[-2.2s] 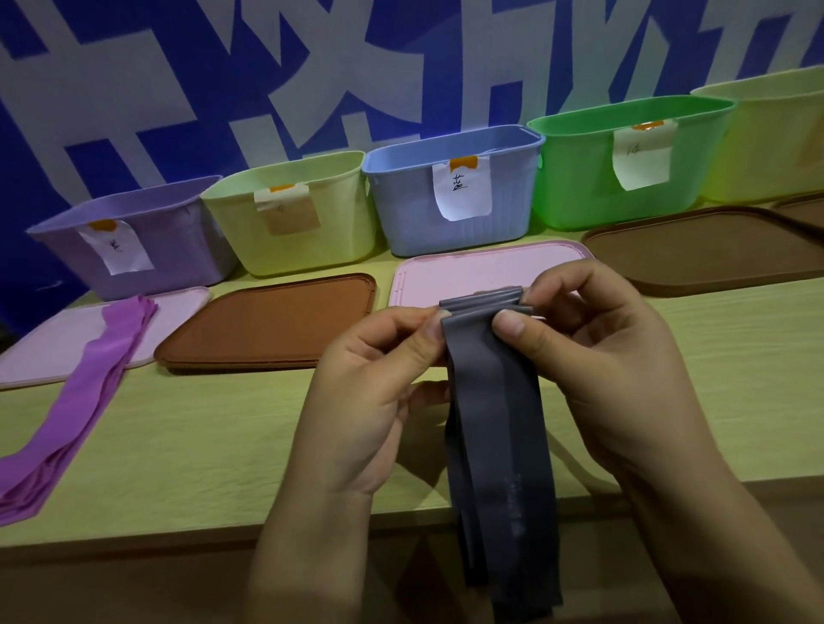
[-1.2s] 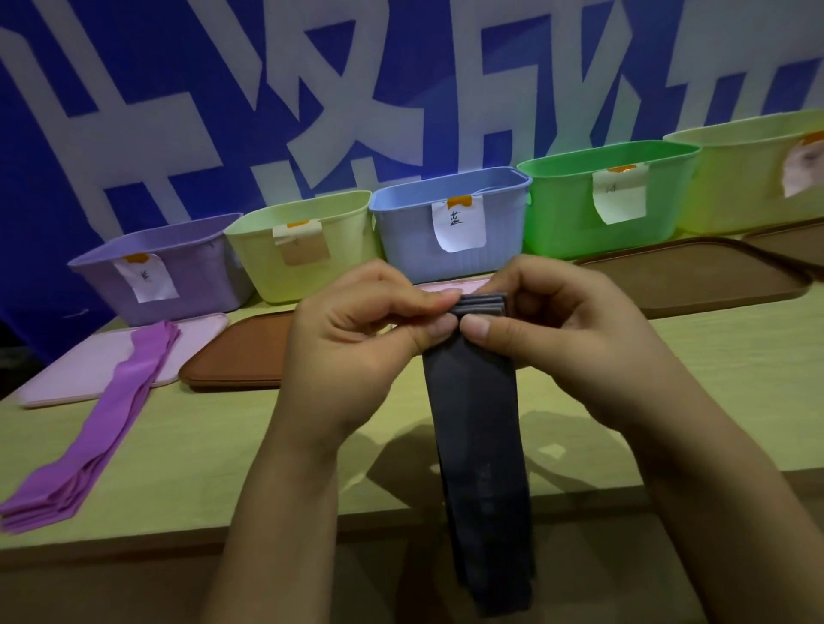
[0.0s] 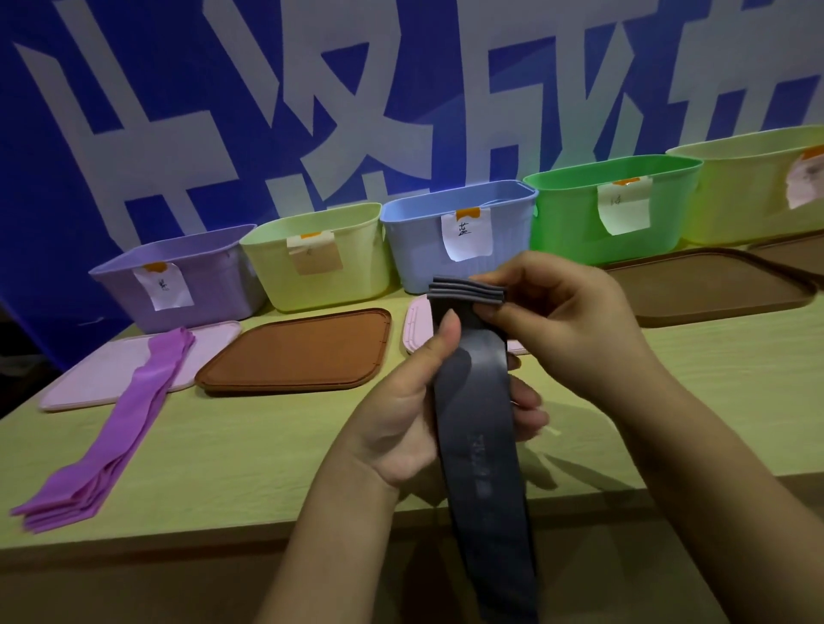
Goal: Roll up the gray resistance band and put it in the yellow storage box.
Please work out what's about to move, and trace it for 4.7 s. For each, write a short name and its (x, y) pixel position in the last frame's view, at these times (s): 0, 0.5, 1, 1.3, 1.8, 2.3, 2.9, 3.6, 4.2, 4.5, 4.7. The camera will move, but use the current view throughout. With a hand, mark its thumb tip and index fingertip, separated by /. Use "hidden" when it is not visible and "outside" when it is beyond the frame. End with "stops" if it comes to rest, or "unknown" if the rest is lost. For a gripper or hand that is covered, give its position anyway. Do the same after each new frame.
gray resistance band: (478, 431) (455, 435) (447, 423) (451, 421) (468, 420) (458, 421) (455, 407) (462, 408) (460, 392) (451, 347) (453, 378)
left hand: (478, 322)/(535, 370) (434, 285)/(497, 359) (443, 303)/(489, 354) (462, 325)/(502, 340) (464, 331)/(514, 325) (501, 353)/(504, 378) (452, 306)/(503, 381) (484, 343)/(509, 321) (486, 350)/(511, 359) (488, 355)/(506, 372) (463, 325)/(506, 364)
right hand: (470, 307)/(477, 292) (478, 317)/(458, 305) (493, 306)/(450, 280) (473, 335)/(433, 325) (455, 316)/(442, 285) (472, 304)/(463, 275) (465, 337)/(442, 291) (468, 334)/(439, 310) (467, 286)/(447, 244) (460, 296)/(447, 253) (454, 313)/(438, 267)

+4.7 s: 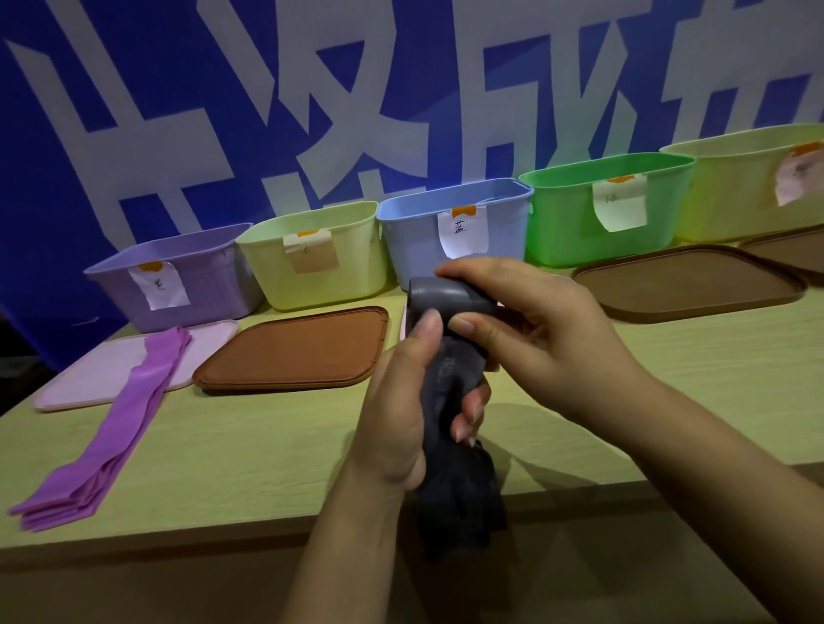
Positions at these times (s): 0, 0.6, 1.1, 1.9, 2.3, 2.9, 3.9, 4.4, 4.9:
gray resistance band: (451, 373) (463, 373) (459, 382) (452, 321) (463, 306) (460, 337) (461, 335) (453, 314) (446, 320)
left hand: (460, 321)/(503, 359) (456, 316)/(493, 366) (466, 343)/(493, 317) (475, 364)/(489, 325) (513, 333)/(525, 314) (444, 284)/(516, 330) (470, 337)/(493, 295) (484, 376)/(513, 350) (411, 280)/(511, 334)
right hand: (451, 309)/(435, 264) (474, 297)/(443, 286) (460, 320)/(441, 302) (445, 268)/(448, 216) (457, 245)/(455, 198) (461, 315)/(454, 259) (456, 296)/(437, 289) (468, 283)/(454, 245) (446, 327)/(454, 274)

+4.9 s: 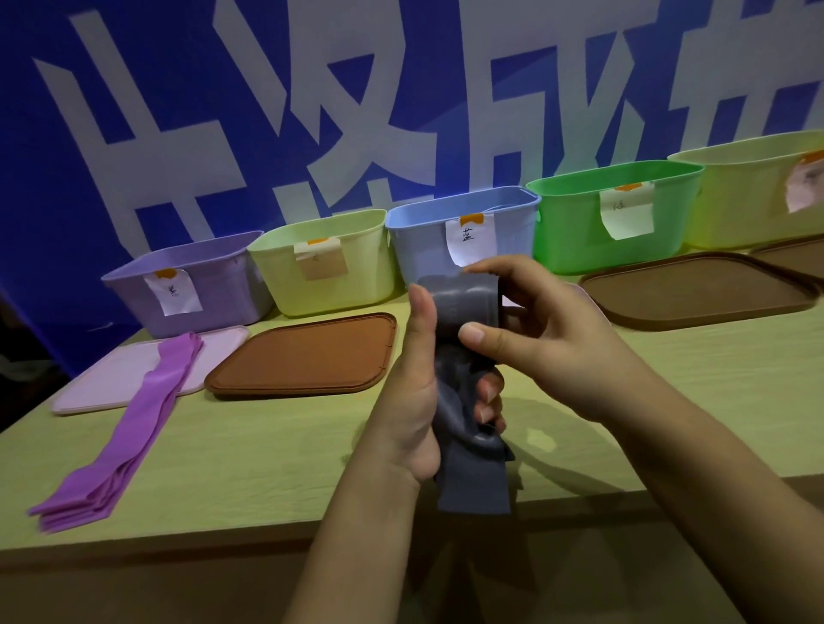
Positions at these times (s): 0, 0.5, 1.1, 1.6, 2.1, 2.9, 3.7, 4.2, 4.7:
gray resistance band: (455, 328) (476, 343) (473, 314) (469, 314) (479, 331) (508, 298) (522, 300) (515, 305) (529, 295)
left hand: (420, 289)/(518, 341) (484, 334)/(510, 360) (496, 361)/(512, 374) (457, 322)/(511, 381) (470, 318)/(497, 376) (496, 351)/(474, 334) (487, 364)/(458, 369) (495, 348)/(454, 341) (497, 361)/(462, 315)
right hand: (454, 335)/(462, 283) (483, 329)/(454, 311) (468, 289)/(467, 263) (477, 321)/(474, 270) (503, 314)/(463, 284) (534, 269)/(502, 262) (538, 269)/(536, 269) (526, 289)/(522, 277) (566, 262)/(531, 256)

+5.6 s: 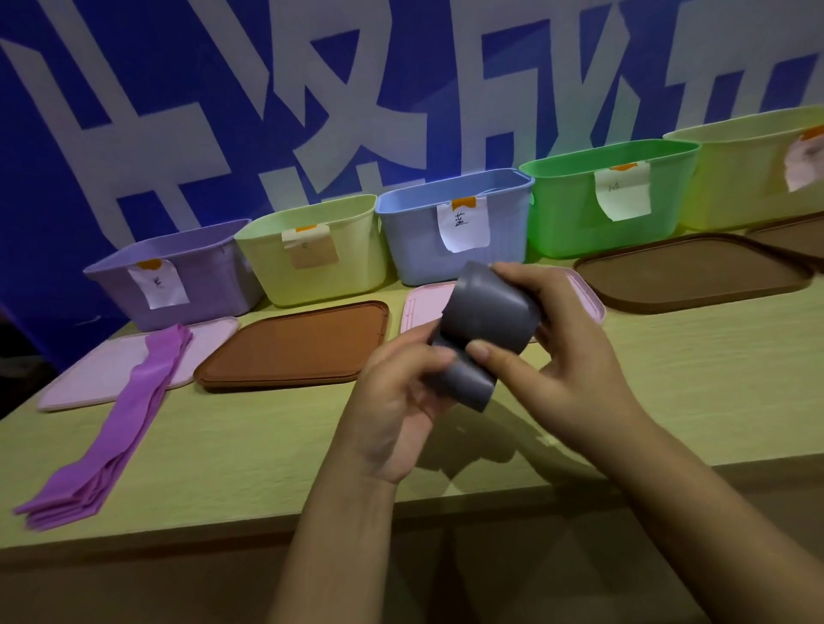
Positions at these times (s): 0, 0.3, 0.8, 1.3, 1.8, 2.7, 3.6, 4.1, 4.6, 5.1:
gray resistance band: (487, 322) (471, 336) (479, 336) (487, 332) (474, 356) (486, 356) (479, 338) (457, 318) (349, 244) (289, 150)
left hand: (464, 361)/(478, 319) (454, 316)/(475, 318) (458, 331)/(475, 325) (451, 315)/(476, 337) (472, 320)/(467, 328) (476, 340)/(469, 305) (431, 286)/(465, 314) (426, 293)/(458, 298) (327, 233)/(361, 227) (282, 182)/(306, 174)
right hand: (471, 341)/(491, 273) (454, 373)/(455, 297) (459, 363)/(462, 297) (464, 364)/(476, 287) (456, 409)/(449, 330) (491, 337)/(479, 318) (458, 324)/(466, 296) (477, 291)/(440, 291) (349, 295)/(347, 200) (260, 138)/(275, 111)

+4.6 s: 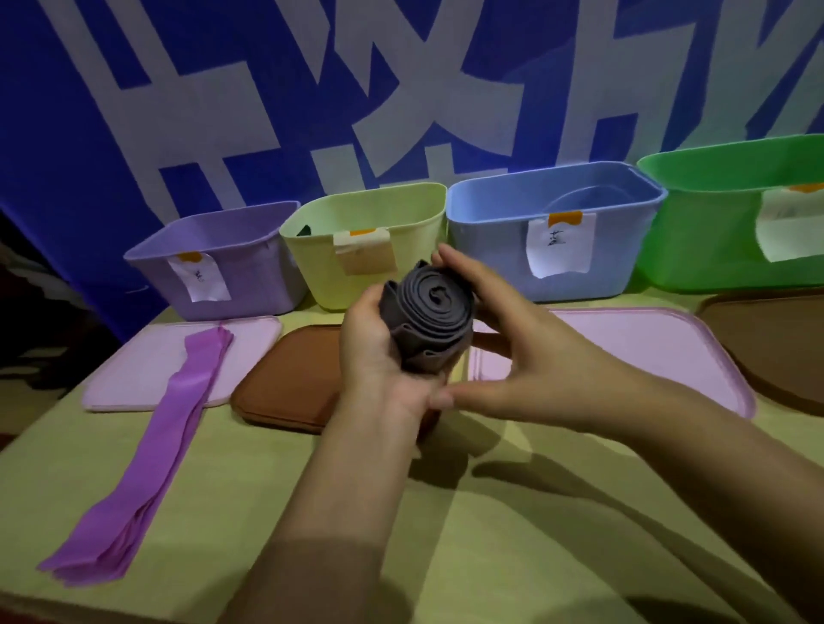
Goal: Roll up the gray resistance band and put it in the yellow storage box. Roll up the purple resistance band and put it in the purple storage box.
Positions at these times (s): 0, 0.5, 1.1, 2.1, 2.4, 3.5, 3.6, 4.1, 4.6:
gray resistance band: (429, 315) (361, 189) (343, 159) (384, 259) (386, 241) stops
purple resistance band: (157, 450) (157, 450) (157, 450) (157, 450) (157, 450) (195, 453) (194, 452) (181, 434) (250, 346)
left hand: (395, 275)/(440, 272) (342, 204)/(375, 197) (317, 140)/(355, 166) (291, 164)/(325, 177) (290, 157)/(323, 172) (151, 404)/(158, 410) (159, 396)/(166, 409) (154, 359)/(153, 360) (190, 284)/(178, 279)
right hand: (425, 394)/(429, 247) (321, 181)/(341, 115) (331, 158)/(343, 129) (381, 275)/(380, 246) (380, 248)/(375, 214) (188, 404)/(175, 388) (184, 404)/(169, 388) (180, 340)/(170, 352) (234, 240)/(258, 216)

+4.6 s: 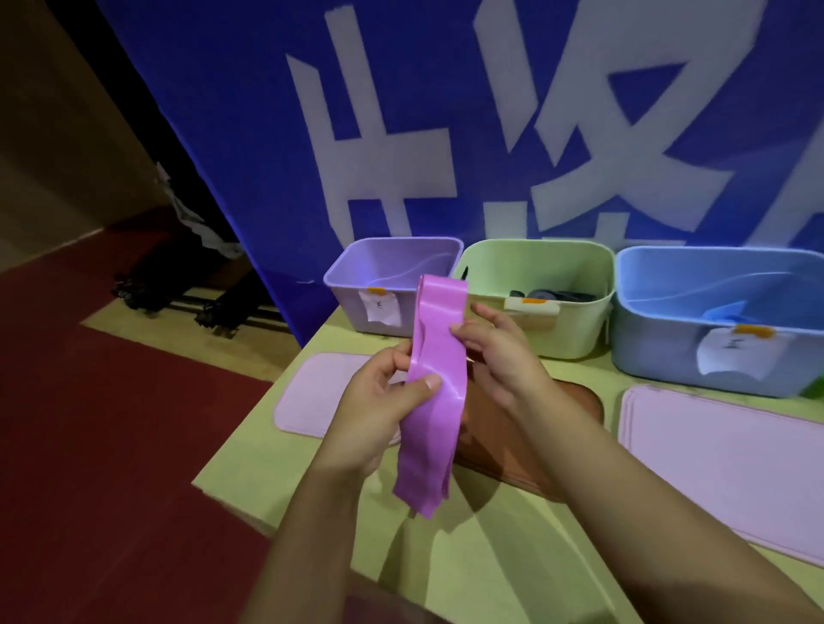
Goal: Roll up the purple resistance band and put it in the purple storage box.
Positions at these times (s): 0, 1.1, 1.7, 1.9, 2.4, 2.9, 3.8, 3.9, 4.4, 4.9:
purple resistance band: (435, 396) outside outside outside outside outside outside outside outside outside
left hand: (434, 379)/(426, 374) outside outside outside outside outside outside outside outside outside
right hand: (451, 332)/(463, 305) outside outside outside outside outside outside outside outside outside

